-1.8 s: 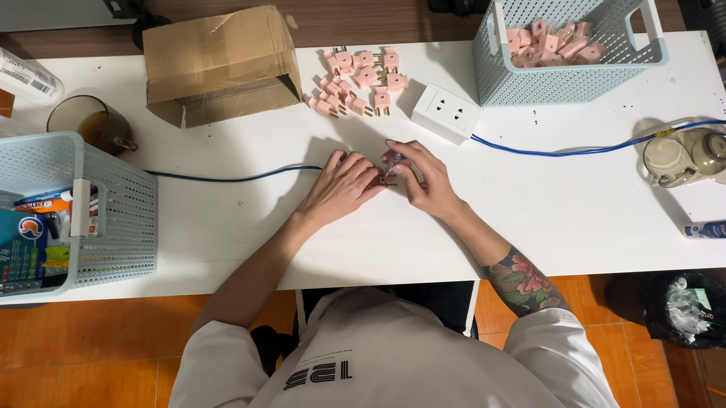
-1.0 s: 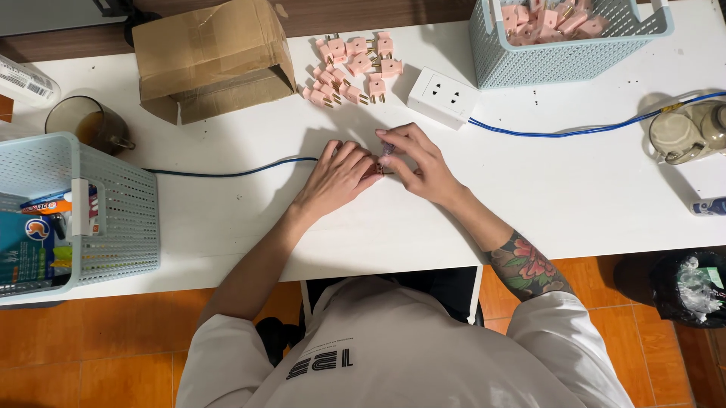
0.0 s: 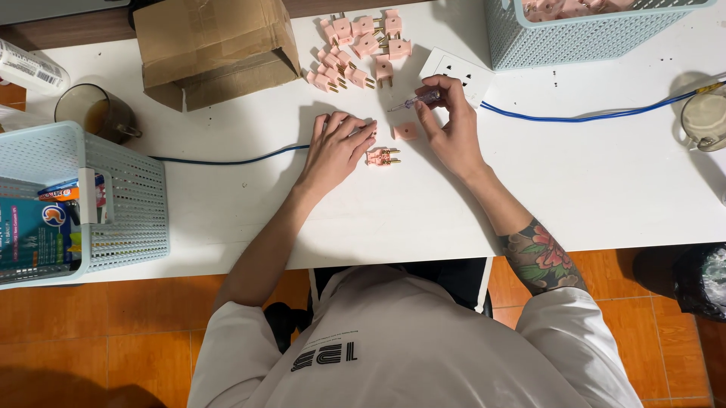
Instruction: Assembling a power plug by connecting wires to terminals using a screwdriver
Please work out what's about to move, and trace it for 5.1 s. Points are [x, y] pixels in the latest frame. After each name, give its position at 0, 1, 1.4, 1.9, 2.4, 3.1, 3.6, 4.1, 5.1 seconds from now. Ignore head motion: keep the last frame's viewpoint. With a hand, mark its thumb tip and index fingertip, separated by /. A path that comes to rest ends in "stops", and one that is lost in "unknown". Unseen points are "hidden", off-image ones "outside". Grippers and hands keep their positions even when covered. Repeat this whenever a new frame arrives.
clear-handled tester screwdriver: [417, 100] [399, 103] [399, 101] [397, 100] [396, 100] [395, 101] [396, 102] [401, 102] [400, 106]
left hand: [373, 140]/[378, 126] [361, 152]/[351, 142] [363, 150]/[350, 142] [359, 141]/[353, 140] [351, 138]/[347, 137] [347, 134]/[345, 138] [359, 136]/[346, 138] [329, 145]/[317, 150] [359, 150]/[348, 158]
right hand: [419, 103]/[429, 83] [418, 111]/[411, 98] [419, 112]/[412, 101] [415, 114]/[409, 103] [410, 116]/[406, 105] [406, 119]/[404, 106] [405, 118]/[404, 106] [403, 133]/[404, 119] [368, 151]/[371, 144]

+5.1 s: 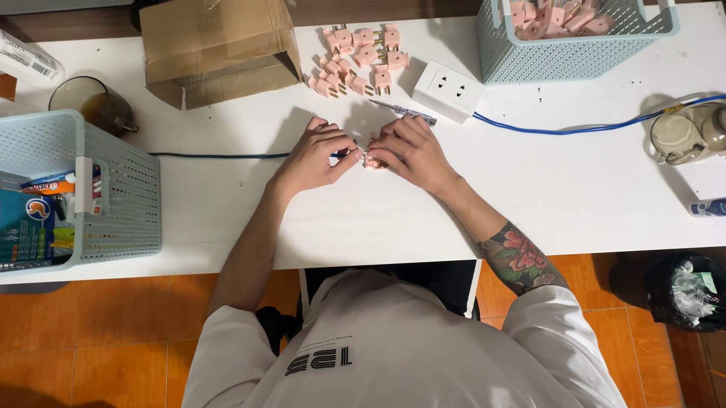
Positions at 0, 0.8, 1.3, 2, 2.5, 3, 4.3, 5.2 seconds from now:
brass plug pin: hidden hidden hidden [385, 153] [385, 155] [379, 156] [376, 148] [396, 134]
left hand: [359, 152]/[348, 160] [357, 140]/[348, 149] [352, 141]/[343, 151] [372, 166]/[360, 158] [371, 168]/[360, 161] [366, 158]/[355, 162] [367, 149]/[356, 157] [366, 150]/[347, 150]
right hand: [368, 153]/[371, 146] [367, 151]/[372, 145] [378, 149]/[381, 139] [391, 159]/[393, 151] [390, 159]/[394, 154] [381, 157]/[384, 154] [378, 151]/[379, 147] [388, 139]/[390, 135]

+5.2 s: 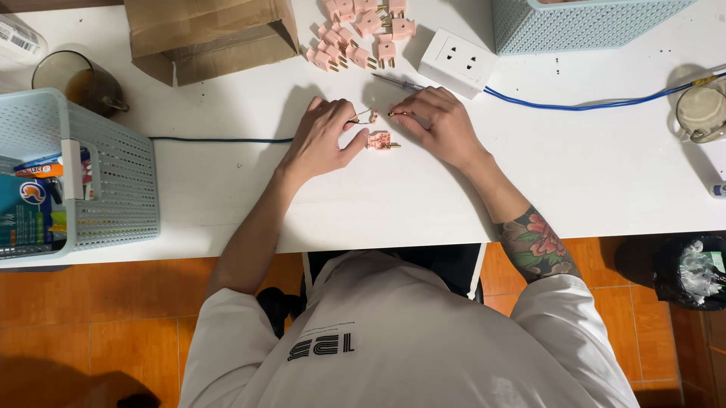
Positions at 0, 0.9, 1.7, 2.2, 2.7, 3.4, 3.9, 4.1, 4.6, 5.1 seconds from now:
clear-handled tester screwdriver: [403, 84] [403, 84] [403, 84] [403, 84] [403, 84] [403, 84] [403, 84] [403, 84] [408, 87] [432, 77]
brass plug pin: [399, 113] [386, 121] [385, 123] [382, 127] [384, 134] [386, 134] stops
left hand: [367, 131]/[347, 131] [369, 127]/[356, 139] [369, 128]/[356, 141] [371, 131]/[357, 142] [376, 136]/[365, 142] [376, 153]/[380, 130] [374, 150]/[383, 132] [374, 150]/[382, 135] stops
right hand: [391, 118]/[392, 114] [384, 123]/[385, 119] [385, 123]/[386, 120] [384, 127]/[385, 122] [382, 133]/[387, 130] [391, 136]/[395, 137] [393, 135]/[396, 133] [393, 135]/[395, 134] [423, 97]/[425, 88] [424, 84]/[426, 75]

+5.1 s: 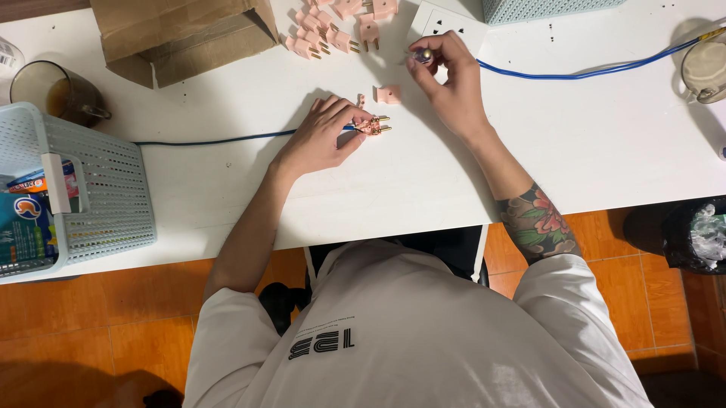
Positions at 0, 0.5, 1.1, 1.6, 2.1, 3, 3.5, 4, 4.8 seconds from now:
clear-handled tester screwdriver: [417, 57] [388, 93] [385, 94] [375, 98] [374, 102] stops
right hand: [410, 64]/[411, 55] [391, 92]/[387, 62] [385, 96]/[384, 74] [370, 101]/[368, 76] [372, 109]/[364, 85] [370, 108]/[363, 85] [373, 104]/[364, 82] [375, 105]/[365, 81] [368, 111]/[361, 87]

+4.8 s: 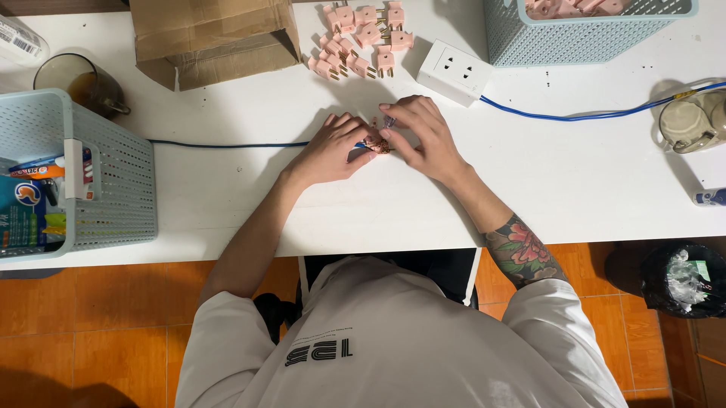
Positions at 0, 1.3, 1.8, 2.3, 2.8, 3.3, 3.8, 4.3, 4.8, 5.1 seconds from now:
clear-handled tester screwdriver: [388, 122] [390, 122] [393, 123] [391, 120] [415, 98] [424, 95] [408, 98] stops
right hand: [384, 129]/[381, 107] [386, 129]/[386, 107] [387, 127]/[388, 106] [388, 125]/[385, 106] [416, 101]/[428, 80] [424, 98]/[435, 96] [426, 108]/[420, 106] [397, 149]/[399, 140] [391, 156]/[396, 147] [392, 153]/[395, 146]

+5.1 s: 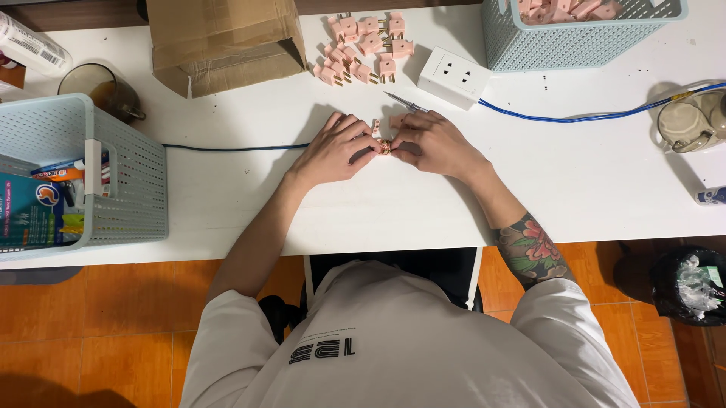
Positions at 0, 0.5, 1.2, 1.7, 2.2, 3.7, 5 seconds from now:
left hand: [375, 152]/[371, 151] [379, 151]/[374, 148] [381, 141]/[377, 143] [379, 137]/[377, 141] [377, 145]/[376, 144] [377, 146]/[374, 146] [378, 151]/[376, 147]
right hand: [393, 154]/[396, 147] [392, 149]/[394, 144] [388, 140]/[391, 138] [389, 141]/[387, 136] [394, 144]/[392, 137] [393, 149]/[386, 143] [425, 115]/[429, 108]

